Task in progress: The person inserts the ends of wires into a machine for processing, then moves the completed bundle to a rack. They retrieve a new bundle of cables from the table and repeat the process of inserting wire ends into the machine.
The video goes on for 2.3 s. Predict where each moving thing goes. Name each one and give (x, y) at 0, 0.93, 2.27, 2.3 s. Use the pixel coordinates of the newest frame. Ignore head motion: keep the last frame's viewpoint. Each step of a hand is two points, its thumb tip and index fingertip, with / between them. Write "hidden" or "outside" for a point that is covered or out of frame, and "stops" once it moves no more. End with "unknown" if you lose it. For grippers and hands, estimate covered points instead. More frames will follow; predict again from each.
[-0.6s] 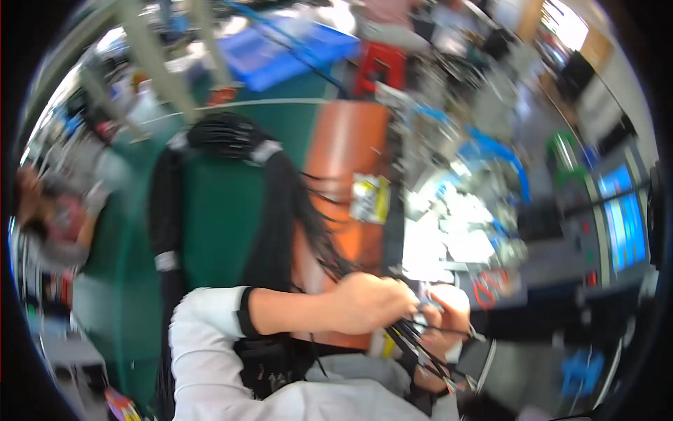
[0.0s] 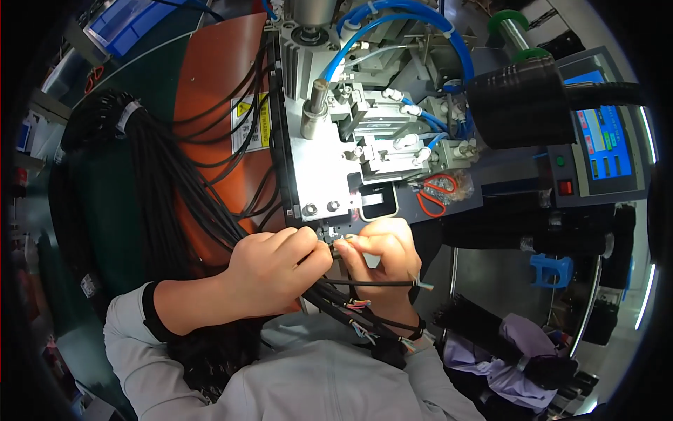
left hand: (311, 263)/(319, 250) (312, 261)/(328, 241) (295, 257)/(304, 238) (293, 257)/(300, 237)
right hand: (340, 242)/(354, 243) (346, 234)/(352, 233) (349, 223)/(353, 226) (352, 224)/(357, 226)

